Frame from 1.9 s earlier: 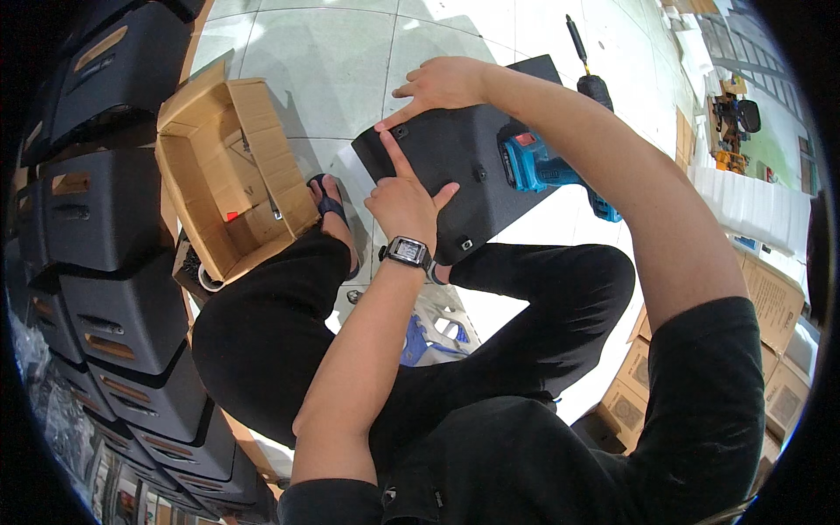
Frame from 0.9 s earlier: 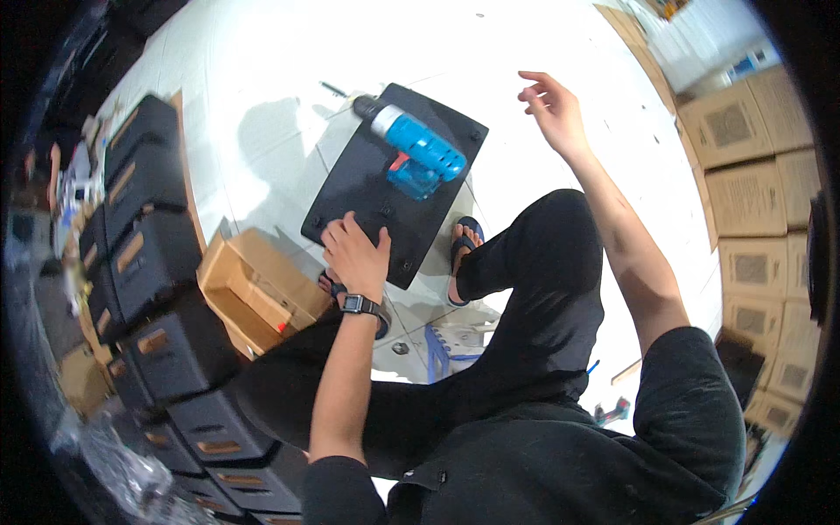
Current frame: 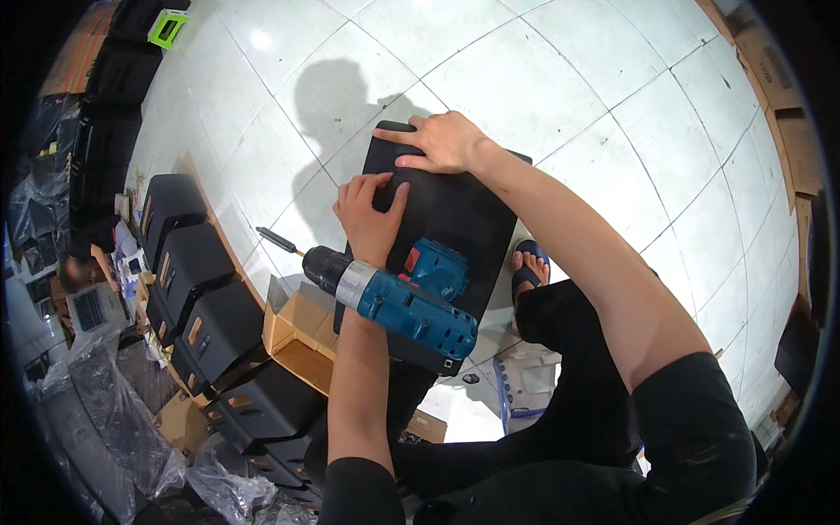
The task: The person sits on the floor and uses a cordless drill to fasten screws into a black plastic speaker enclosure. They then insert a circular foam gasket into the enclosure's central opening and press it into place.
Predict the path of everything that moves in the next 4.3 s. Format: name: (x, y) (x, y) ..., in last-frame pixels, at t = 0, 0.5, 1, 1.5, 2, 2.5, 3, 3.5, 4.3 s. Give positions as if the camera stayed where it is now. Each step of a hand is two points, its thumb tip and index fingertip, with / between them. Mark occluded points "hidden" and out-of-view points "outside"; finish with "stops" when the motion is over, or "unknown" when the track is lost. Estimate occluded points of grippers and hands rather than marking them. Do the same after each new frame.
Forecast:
small black rubber foot: hidden (400, 178) (400, 178) (400, 178) (400, 178) (388, 176) (387, 178) (375, 150) (379, 147)
left hand: (401, 190)/(386, 177) (388, 183)/(372, 141) (390, 185)/(368, 140) (394, 192)/(364, 139) (397, 196)/(389, 156) (386, 185)/(380, 174) (391, 183)/(382, 166) (382, 156)/(368, 146) (387, 177)/(371, 142)

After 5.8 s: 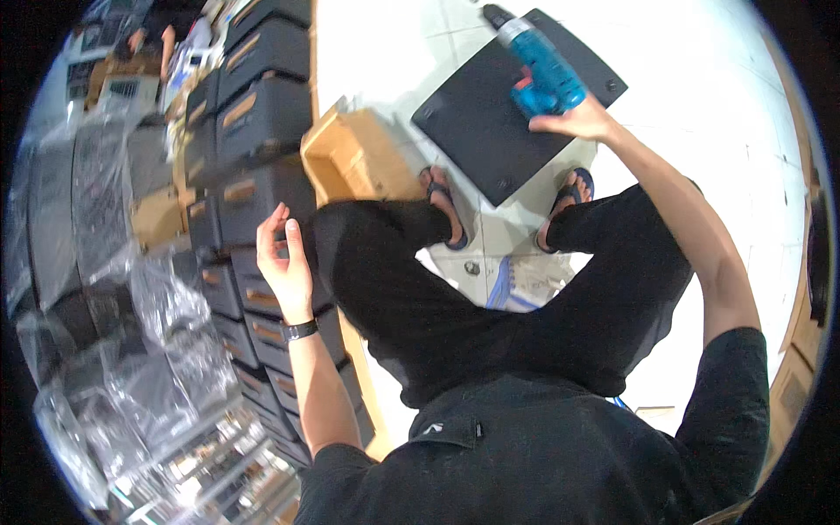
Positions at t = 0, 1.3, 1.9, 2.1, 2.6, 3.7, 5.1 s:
blue cordless drill: (545, 68) (618, 456) (562, 234) (578, 287) hidden (582, 211) (654, 83)
tape-roll cup of screws: hidden hidden hidden hidden hidden (369, 262) (360, 112)
left hand: (294, 222)/(286, 208) (262, 224)/(258, 208) unknown
right hand: (535, 124)/(521, 72) (586, 414)/(597, 396) (540, 251)/(536, 211) (549, 312)/(538, 281) (573, 278)/(580, 228) (585, 259)/(595, 204) (605, 101)/(609, 93)

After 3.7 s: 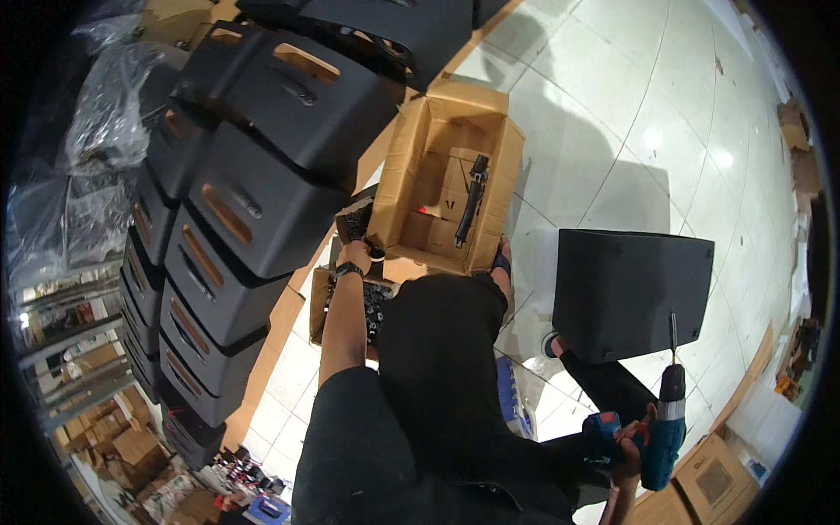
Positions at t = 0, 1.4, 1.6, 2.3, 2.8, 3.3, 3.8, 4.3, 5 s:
blue cordless drill: (660, 433) (722, 368) (730, 381) (718, 383) (705, 367) (693, 383) (690, 385) (677, 407) (682, 385)
tape-roll cup of screws: (373, 247) (680, 271) (680, 302) (675, 316) stops
small black screw: hidden hidden hidden hidden (678, 271) (705, 276) (713, 285) (707, 289) (729, 276)
left hand: (362, 254)/(364, 245) (629, 276)/(635, 258) (655, 307)/(658, 298) (654, 282)/(653, 275) (679, 268)/(677, 268) (710, 269)/(701, 269) (717, 280)/(710, 275) (711, 284)/(708, 281) (730, 276)/(727, 275)
right hand: (619, 442)/(643, 407) (706, 366)/(709, 361) (719, 376)/(723, 369) (707, 382)/(715, 372) (687, 380)/(693, 366) (669, 399)/(667, 390) (666, 402)/(663, 388) (668, 417)/(677, 401) (658, 398)/(666, 379)

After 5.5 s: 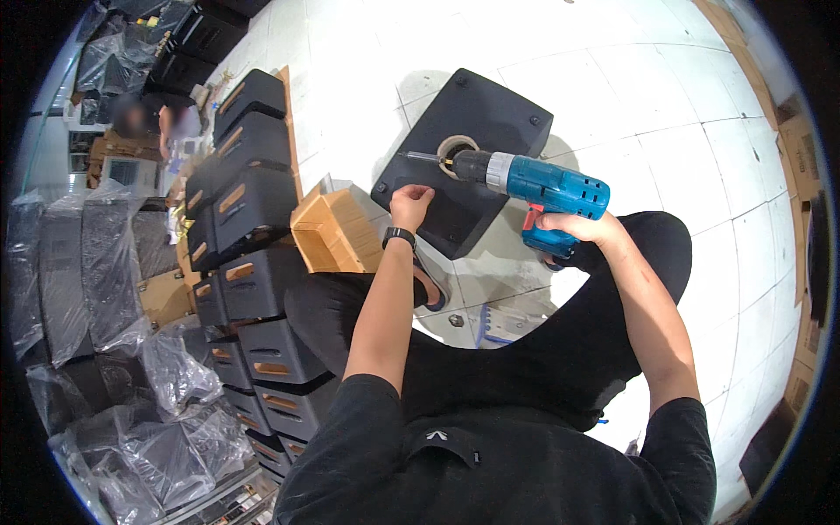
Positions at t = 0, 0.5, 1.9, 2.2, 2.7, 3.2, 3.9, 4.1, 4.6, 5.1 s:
blue cordless drill: (549, 188) (567, 220) (530, 223) (504, 207) (449, 211) (463, 211) (460, 209) stops
small black screw: (402, 154) (449, 218) (459, 232) (456, 233) hidden hidden hidden hidden hidden hidden
left hand: (432, 189)/(427, 186) (427, 223)/(430, 203) (466, 231)/(464, 228) stops
right hand: (539, 226)/(528, 201) (570, 254)/(562, 235) (542, 254)/(536, 238) (527, 240)/(517, 225) (483, 237)/(488, 228) (494, 239)/(499, 234) (489, 241)/(496, 237) stops

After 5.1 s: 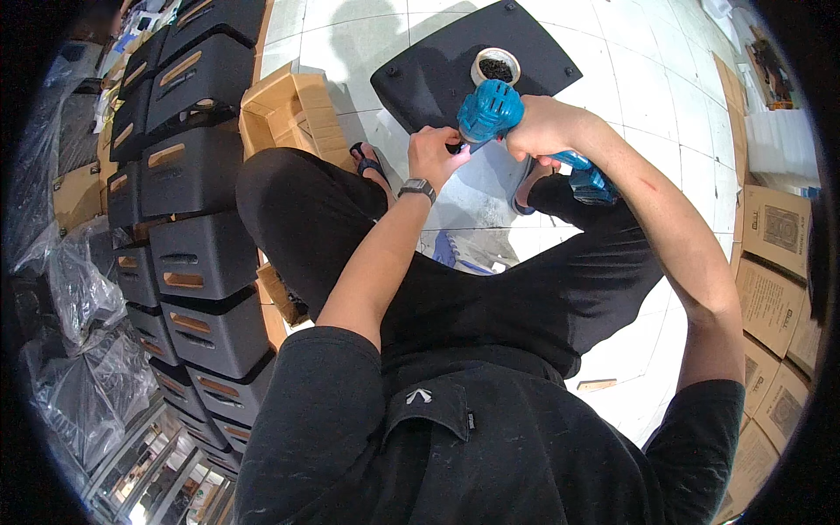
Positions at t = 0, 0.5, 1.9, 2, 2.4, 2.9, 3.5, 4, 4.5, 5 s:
blue cordless drill: (495, 112) (494, 111) (657, 61) (664, 67) (678, 89) (668, 90) (652, 56) (651, 59) (639, 63) (607, 62)
small black screw: hidden hidden hidden hidden hidden hidden hidden hidden outside (425, 3)
left hand: (466, 151)/(458, 140) (466, 149)/(458, 139) (456, 152)/(452, 142) (455, 152)/(451, 142) (438, 154)/(437, 144) (464, 64)/(463, 59) (472, 66)/(465, 63) (477, 61)/(469, 57) outside (413, 4)/(423, 1)
right hand: (518, 153)/(526, 157) (519, 152)/(524, 156) (631, 82)/(619, 60) (634, 80)/(626, 61) (656, 74)/(655, 62) (659, 73)/(659, 66) (636, 61)/(631, 56) (630, 62)/(625, 57) (625, 93)/(604, 56) (592, 99)/(570, 69)

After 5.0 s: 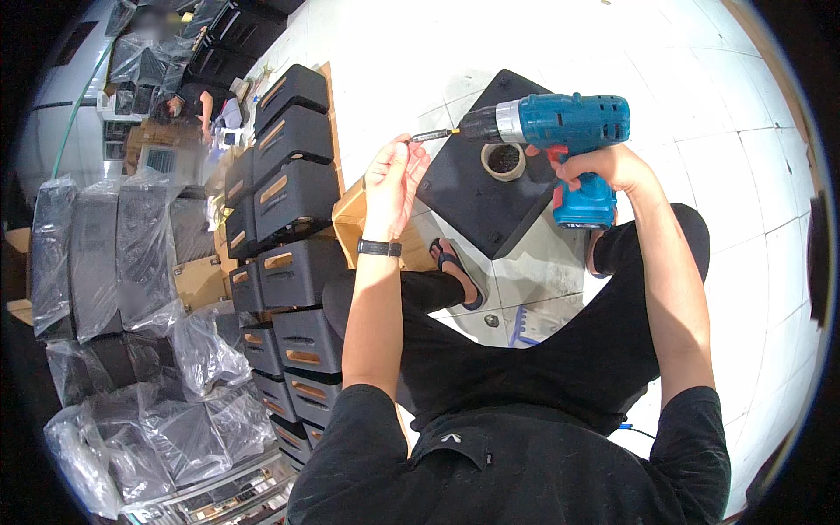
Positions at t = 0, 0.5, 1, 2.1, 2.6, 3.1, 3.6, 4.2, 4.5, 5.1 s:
blue cordless drill: (567, 125) (540, 145) (486, 137) (429, 135) (416, 140) (409, 146) stops
small black screw: (407, 140) (392, 162) (401, 174) (403, 185) hidden hidden hidden hidden hidden hidden
left hand: (396, 147)/(406, 137) (384, 169)/(393, 159) (399, 177)/(404, 171) (439, 193)/(440, 180) (445, 186)/(439, 179) stops
right hand: (562, 175)/(537, 152) (538, 186)/(530, 167) (496, 176)/(486, 156) (442, 168)/(445, 160) (438, 166)/(451, 164) stops

